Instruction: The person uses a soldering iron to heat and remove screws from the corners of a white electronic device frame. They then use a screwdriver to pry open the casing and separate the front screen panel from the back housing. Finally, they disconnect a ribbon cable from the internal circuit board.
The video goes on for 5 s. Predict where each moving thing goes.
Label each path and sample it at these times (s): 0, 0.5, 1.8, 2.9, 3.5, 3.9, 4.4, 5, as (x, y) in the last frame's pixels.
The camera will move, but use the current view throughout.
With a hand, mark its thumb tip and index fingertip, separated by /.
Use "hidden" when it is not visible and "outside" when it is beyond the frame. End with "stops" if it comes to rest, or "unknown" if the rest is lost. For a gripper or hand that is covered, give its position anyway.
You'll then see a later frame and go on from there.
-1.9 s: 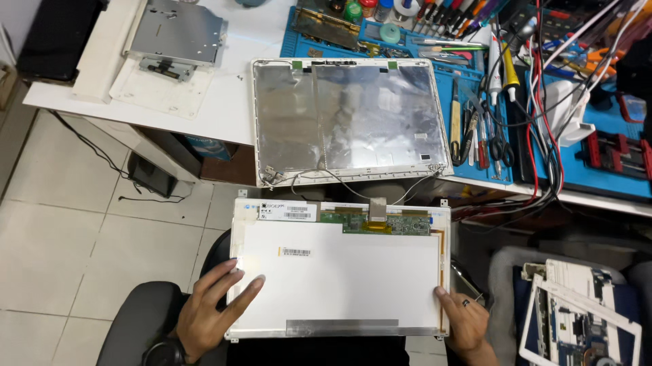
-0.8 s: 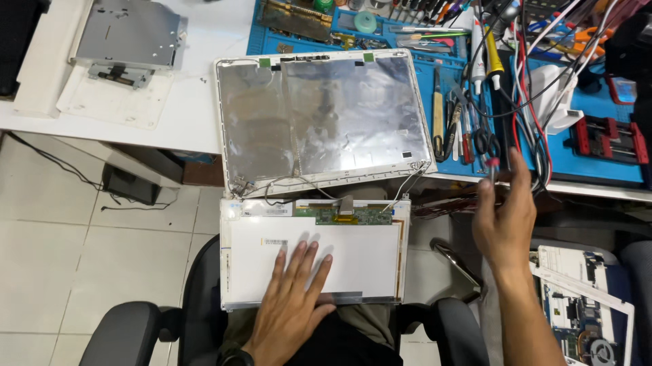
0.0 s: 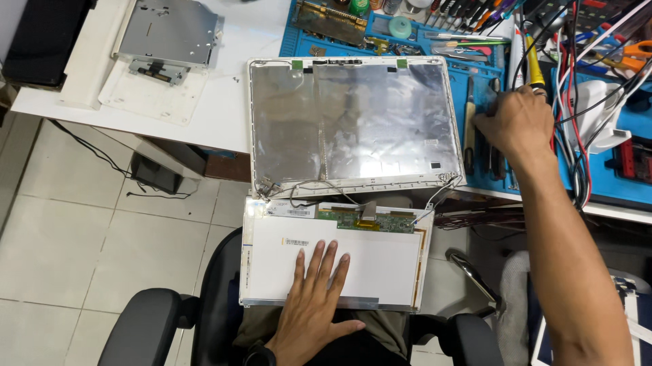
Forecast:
black-handled tweezers: (496, 94) (576, 148) (404, 245) (400, 230) (393, 227) (403, 224) (385, 220) (382, 219)
left hand: (369, 325)/(350, 254) (355, 260)/(353, 242) (372, 231)/(377, 218) (373, 233)/(369, 216) (369, 216)/(366, 217) (351, 219)/(362, 214) (356, 230)/(360, 224) (357, 222)/(355, 224)
right hand: (478, 115)/(503, 114) (600, 142)/(589, 135) (397, 241)/(398, 235) (400, 227)/(395, 225) (395, 227)/(390, 224) (397, 231)/(397, 217) (370, 225)/(369, 216) (371, 223)/(375, 220)

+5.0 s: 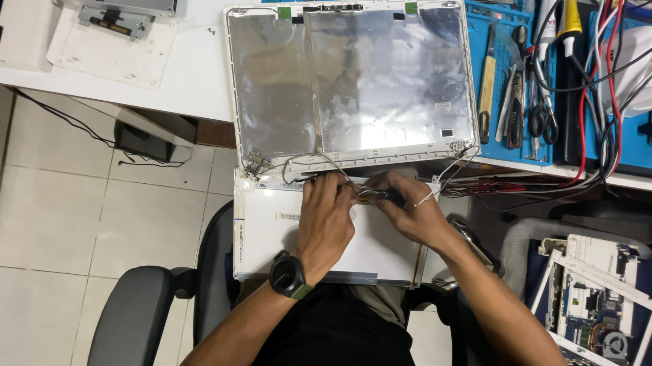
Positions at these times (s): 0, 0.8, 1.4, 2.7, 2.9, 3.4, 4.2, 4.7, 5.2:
black-handled tweezers: (381, 194) (389, 214) (384, 217) (366, 220) (367, 219) (393, 216) (402, 212) stops
left hand: (354, 197)/(352, 200) (366, 211)/(366, 204) (357, 208)/(353, 199) (351, 210)/(353, 186) (353, 203)/(351, 181) (366, 192)/(365, 189) (366, 191)/(358, 186) stops
right hand: (369, 198)/(373, 196) (373, 214)/(373, 209) (373, 218)/(374, 208) (360, 205)/(369, 199) (363, 207)/(367, 204) (382, 213)/(386, 212) (389, 209)/(390, 210) stops

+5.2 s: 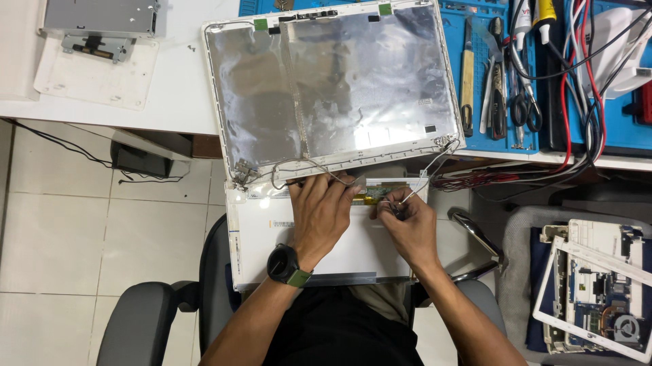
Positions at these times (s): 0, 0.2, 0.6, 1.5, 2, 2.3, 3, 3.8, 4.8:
gray display ribbon cable: (333, 176) (334, 176) (335, 175) (335, 178) (336, 181) (334, 186) (335, 206) stops
left hand: (356, 189)/(351, 185) (356, 188)/(352, 184) (357, 186)/(353, 184) (360, 193)/(355, 188) (360, 199)/(355, 191) (357, 205)/(357, 200) (349, 217)/(356, 218) (348, 216)/(359, 215) (338, 215)/(343, 232)
right hand: (382, 207)/(383, 208) (382, 207)/(381, 208) (381, 207)/(380, 206) (379, 205)/(379, 204) (383, 205)/(379, 203) (382, 201)/(379, 198) (374, 206)/(381, 203) (374, 204)/(382, 203) (368, 204)/(380, 203)

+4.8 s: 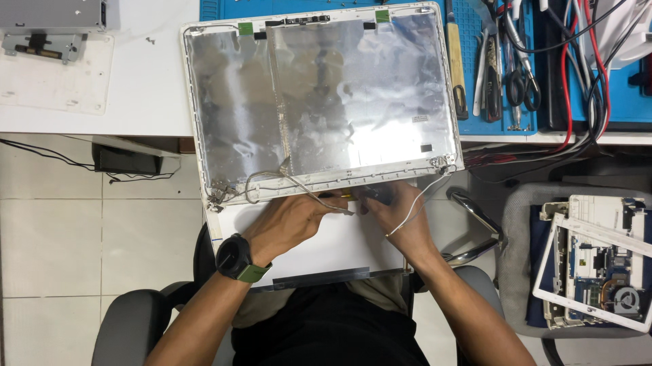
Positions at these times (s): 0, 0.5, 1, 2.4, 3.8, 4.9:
black-handled tweezers: (375, 194) (374, 192) (374, 193) (378, 189) (427, 206) hidden
gray display ribbon cable: (319, 200) (320, 200) (320, 198) (312, 193) (319, 183) (319, 183)
left hand: (322, 212)/(329, 229) (333, 209)/(350, 209) (324, 211)/(327, 227) (327, 222)/(328, 237) (313, 234)/(310, 203) (193, 218)/(202, 215)
right hand: (355, 197)/(368, 195) (358, 191)/(366, 197) (358, 191)/(363, 200) (359, 192)/(364, 189) (441, 200)/(422, 204) (432, 202)/(423, 205)

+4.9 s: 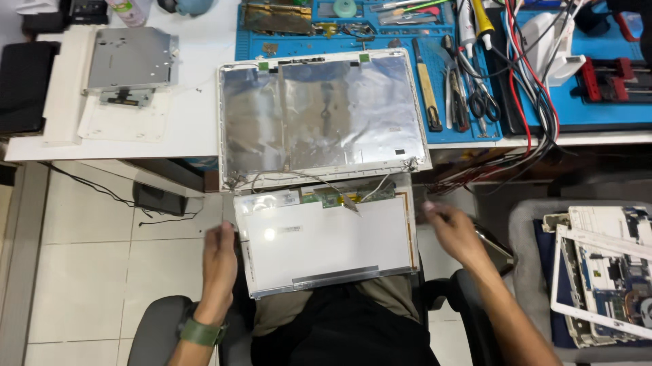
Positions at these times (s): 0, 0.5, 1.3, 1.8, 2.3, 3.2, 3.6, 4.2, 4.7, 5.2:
white LCD screen panel: (326, 236) (430, 282) outside (631, 278) (645, 263) hidden hidden hidden hidden hidden
left hand: (225, 223)/(230, 227) (318, 275)/(327, 279) (338, 265)/(342, 266) (338, 274)/(344, 274) (346, 333)/(324, 318) (231, 205)/(215, 209) (231, 179)/(230, 173) (214, 186)/(213, 178) (220, 190)/(218, 178) (209, 183)/(217, 176)
right hand: (426, 205)/(420, 212) (529, 302)/(520, 274) outside (627, 323)/(643, 361) (599, 190)/(625, 172) (472, 101)/(487, 128) (440, 98)/(442, 90) (425, 110)/(425, 108) (370, 126)/(368, 118) (349, 135)/(347, 125)

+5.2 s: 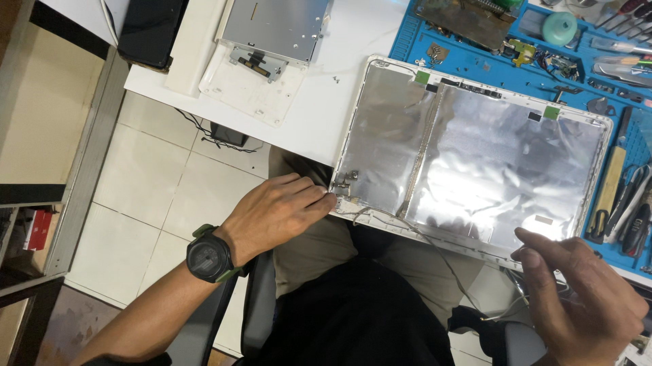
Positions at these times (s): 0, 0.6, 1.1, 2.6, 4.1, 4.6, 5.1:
gray display ribbon cable: (448, 266) (448, 266) hidden (452, 268) (450, 252) stops
left hand: (318, 196)/(331, 197) (324, 212)/(336, 204) (329, 190)/(329, 197) (336, 202)/(337, 199) (338, 192)/(333, 182) (346, 184)/(345, 176) (345, 188)/(349, 179)
right hand: (525, 247)/(526, 230) (509, 247)/(512, 231) (399, 247)/(401, 228) (356, 220)/(348, 214) outside unknown

